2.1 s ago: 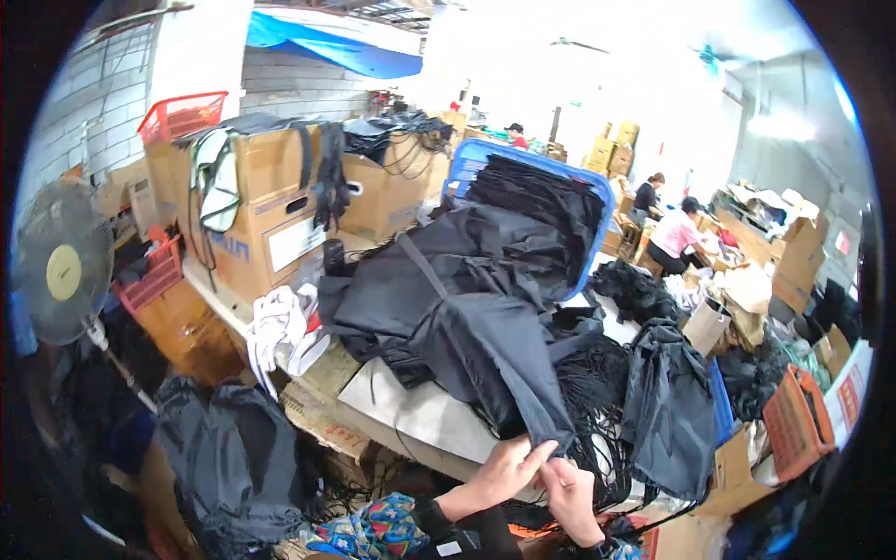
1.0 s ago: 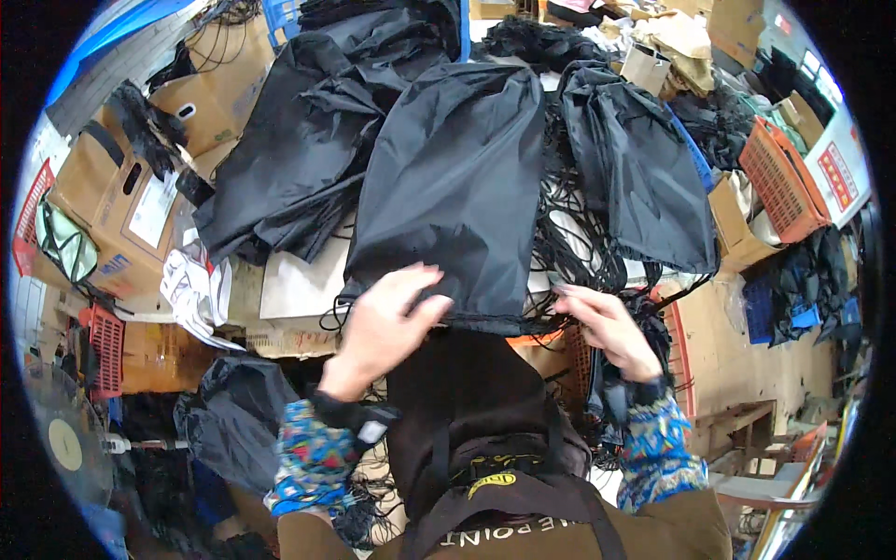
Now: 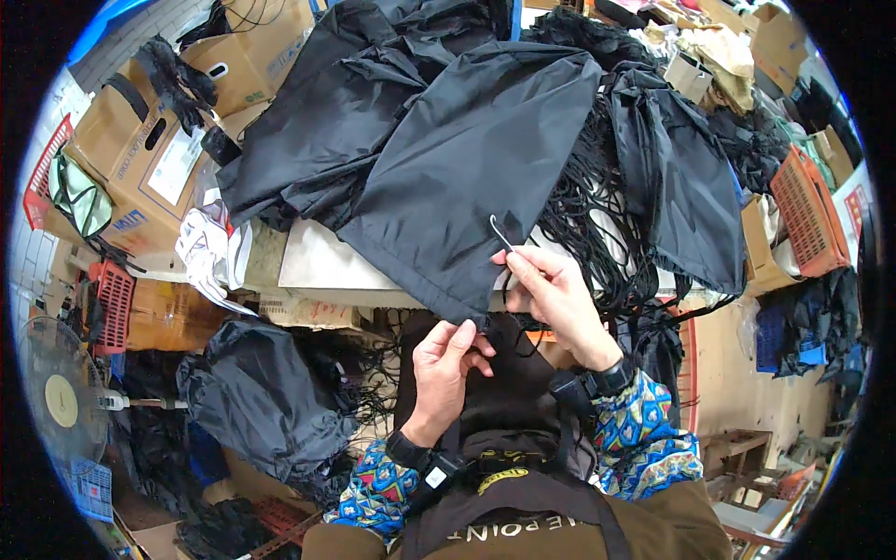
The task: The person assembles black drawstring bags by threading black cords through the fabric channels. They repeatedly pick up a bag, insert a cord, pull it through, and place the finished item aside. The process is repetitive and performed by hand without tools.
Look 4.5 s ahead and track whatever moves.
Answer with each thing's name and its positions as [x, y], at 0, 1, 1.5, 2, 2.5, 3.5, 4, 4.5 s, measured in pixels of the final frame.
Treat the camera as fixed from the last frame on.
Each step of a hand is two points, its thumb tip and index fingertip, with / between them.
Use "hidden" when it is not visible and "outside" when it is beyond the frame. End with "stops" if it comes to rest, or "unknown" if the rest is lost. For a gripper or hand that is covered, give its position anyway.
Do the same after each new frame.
black drawstring bag: [476, 175] [440, 155] [430, 157] [500, 202] [538, 165] [570, 132] [386, 106] [456, 179]
metal threading wire: [515, 255] [513, 310] [549, 324] [445, 265] [414, 164] [810, 319] [677, 293] [550, 272]
black cord: [526, 343] [452, 305] [457, 299] [380, 224] [387, 196] [752, 354] [696, 319] [406, 350]
left hand: [468, 324]/[478, 322] [394, 284]/[394, 298] [411, 281]/[416, 297] [500, 304]/[511, 328] [521, 295]/[519, 286] [480, 147]/[406, 103] [281, 230]/[286, 219] [384, 298]/[392, 288]
right hand: [510, 262]/[496, 263] [581, 337]/[574, 320] [620, 364]/[614, 355] [554, 341]/[550, 338] [552, 293]/[543, 275] [826, 323]/[826, 284] [809, 317]/[810, 305] [559, 283]/[555, 254]

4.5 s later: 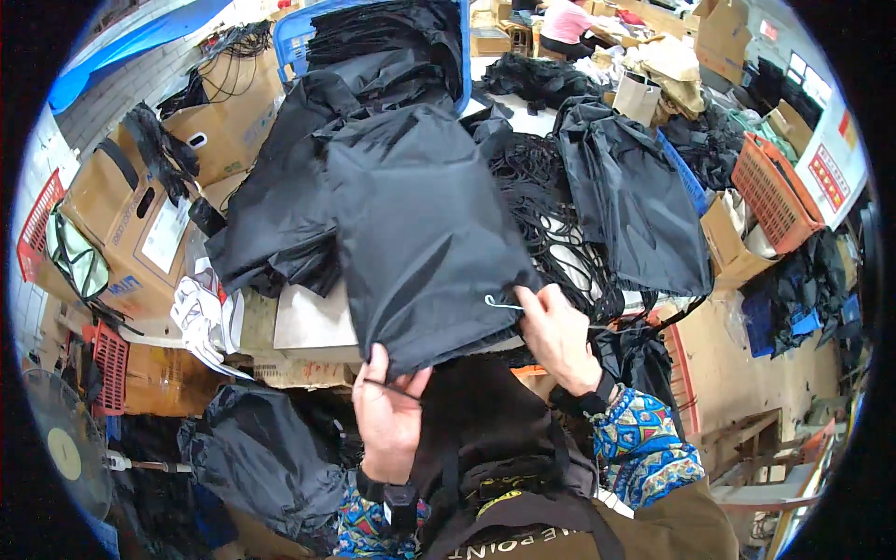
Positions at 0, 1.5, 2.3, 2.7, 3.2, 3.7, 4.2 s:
black drawstring bag: [424, 238] [626, 202] [621, 177] [632, 194] stops
metal threading wire: [521, 308] hidden hidden [599, 213] hidden hidden hidden
black cord: [399, 392] [606, 350] hidden hidden hidden hidden hidden
black cord: hidden hidden [431, 273] [464, 361] [455, 410] [400, 285] [479, 380]
left hand: [374, 348]/[381, 339] [604, 388]/[606, 365] [456, 303]/[445, 289] [449, 415]/[443, 419] [408, 438]/[416, 420] [391, 295]/[382, 293] [422, 401]/[444, 382]
right hand: [531, 316]/[522, 291] [650, 189]/[645, 183] [642, 167]/[641, 160] [620, 240]/[610, 228] [518, 361]/[511, 362] [536, 317]/[525, 317] [508, 358]/[495, 359]

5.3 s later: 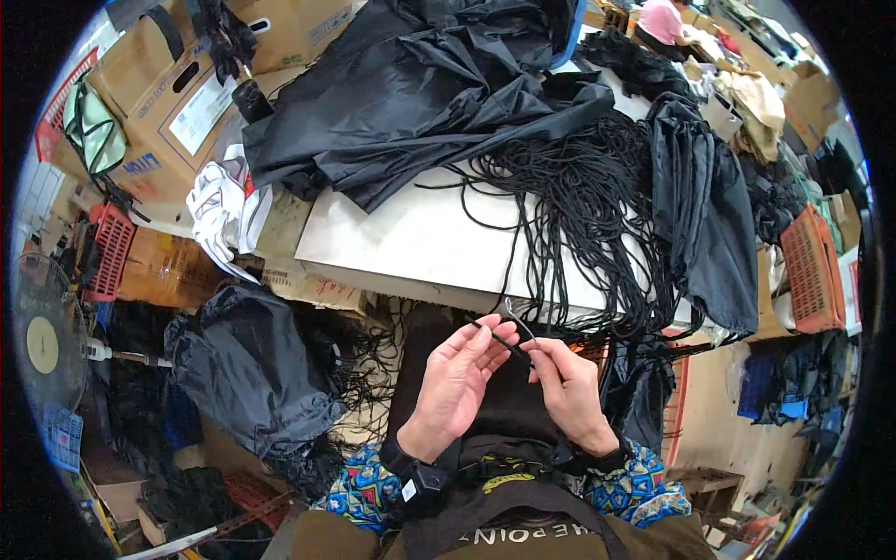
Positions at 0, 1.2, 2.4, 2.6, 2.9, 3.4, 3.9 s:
black drawstring bag: hidden hidden [463, 134] [461, 136] [473, 220] [496, 242] [514, 201]
metal threading wire: [529, 336] [498, 365] [575, 375] [574, 364] [528, 338] [539, 271] [577, 220]
black cord: [501, 340] [487, 361] [573, 363] [571, 352] [525, 332] [532, 265] hidden
left hand: [481, 329]/[496, 321] [467, 361]/[475, 355] [404, 154]/[401, 128] [379, 149]/[375, 145] [485, 321]/[492, 304] [462, 216]/[475, 189] [467, 292]/[455, 286]
right hand: [535, 355]/[530, 346] [522, 390]/[505, 363] [582, 388]/[571, 401] [584, 376]/[572, 386] [543, 358]/[535, 356] [548, 294]/[548, 279] [575, 231]/[576, 228]

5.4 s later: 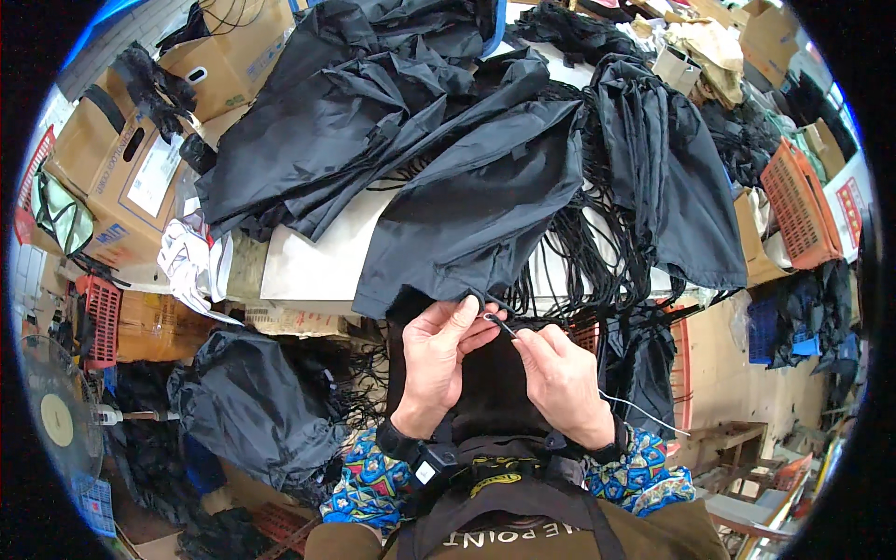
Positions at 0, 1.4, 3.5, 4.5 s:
black drawstring bag: [476, 210] [432, 211] [498, 226] [495, 203]
metal threading wire: [588, 389] [457, 366] [522, 273] [499, 304]
black cord: [505, 328] [442, 352] [525, 285] [496, 294]
left hand: [467, 299]/[479, 302] [327, 277]/[339, 311] [391, 296]/[403, 280] [486, 325]/[491, 322]
right hand: [520, 347]/[522, 339] [492, 380]/[478, 357] [538, 307]/[531, 297] [498, 327]/[514, 338]

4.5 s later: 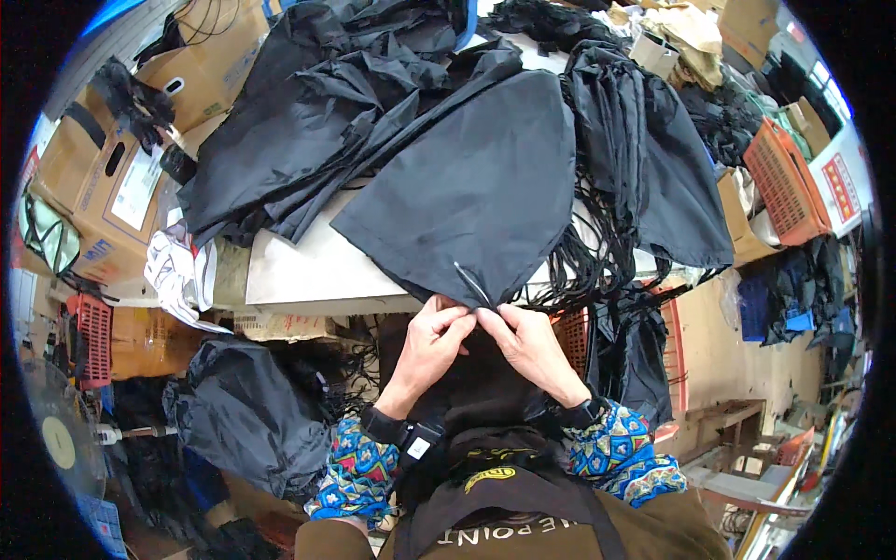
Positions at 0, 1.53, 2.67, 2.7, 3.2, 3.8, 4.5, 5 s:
black drawstring bag: [473, 193] [463, 200] [526, 180] [530, 180] [505, 195] [435, 212] [431, 162] [389, 156]
metal threading wire: [483, 294] [535, 330] [453, 168] [456, 170] hidden hidden [596, 297] [542, 299]
black cord: [479, 284] [528, 338] [424, 265] [427, 252] [717, 275] [611, 221] [293, 290] [293, 274]
left hand: [471, 316]/[476, 312] [474, 312]/[479, 320] [504, 303]/[495, 306] [508, 306]/[499, 309] [391, 263]/[391, 266] [239, 213]/[257, 223] [340, 243]/[327, 229] [370, 263]/[337, 229]
right hand: [483, 316]/[500, 327] [571, 358]/[562, 340] [530, 263]/[530, 238] [537, 221]/[539, 190] unknown

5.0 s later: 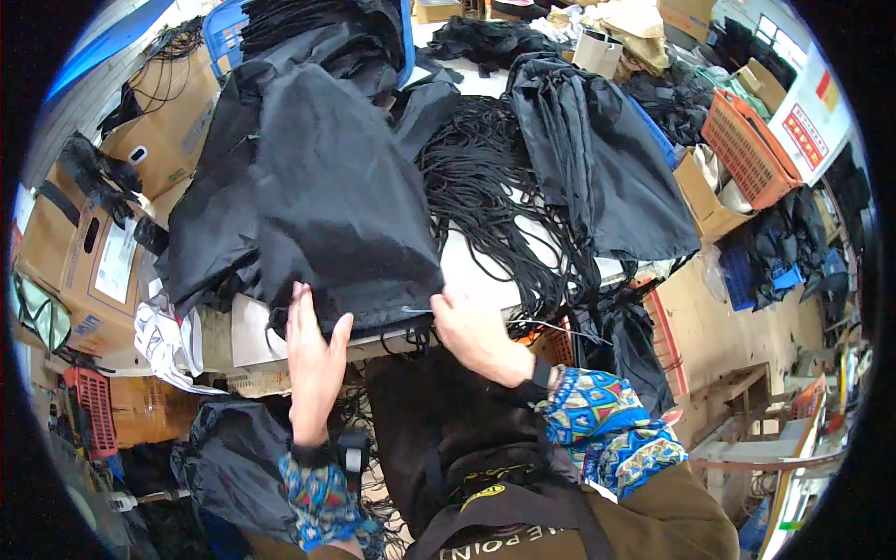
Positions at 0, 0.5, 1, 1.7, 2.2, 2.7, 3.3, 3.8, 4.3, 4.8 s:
black drawstring bag: [613, 161] [613, 161] [613, 161] [587, 245] [659, 252] [615, 172] [620, 170] [616, 204] stops
black drawstring bag: [343, 210] [351, 182] [361, 238] stops
metal threading wire: [511, 322] [468, 318] [490, 290] hidden hidden [584, 149] [599, 212] hidden hidden hidden
black cord: [272, 336] [320, 310] [301, 381] [301, 381] hidden hidden hidden hidden hidden hidden
black drawstring bag: hidden hidden hidden hidden [629, 381] [629, 381] [629, 381] [625, 393] [629, 392] [655, 354]
left hand: [341, 316]/[304, 288] [321, 255]/[306, 245] [459, 359]/[478, 344] [475, 361]/[447, 338] [577, 360]/[576, 338] [588, 263]/[584, 255] [582, 423]/[581, 429] [558, 387]/[551, 367] [550, 395]/[546, 376] [540, 404]/[539, 390]
right hand: [445, 317]/[445, 309] [465, 326]/[471, 312] [482, 297]/[484, 302] [566, 258]/[569, 246] [652, 266]/[657, 277] [566, 164]/[588, 151] [603, 205]/[612, 197] [622, 416]/[616, 428] [641, 417]/[641, 419] [624, 394]/[628, 384]

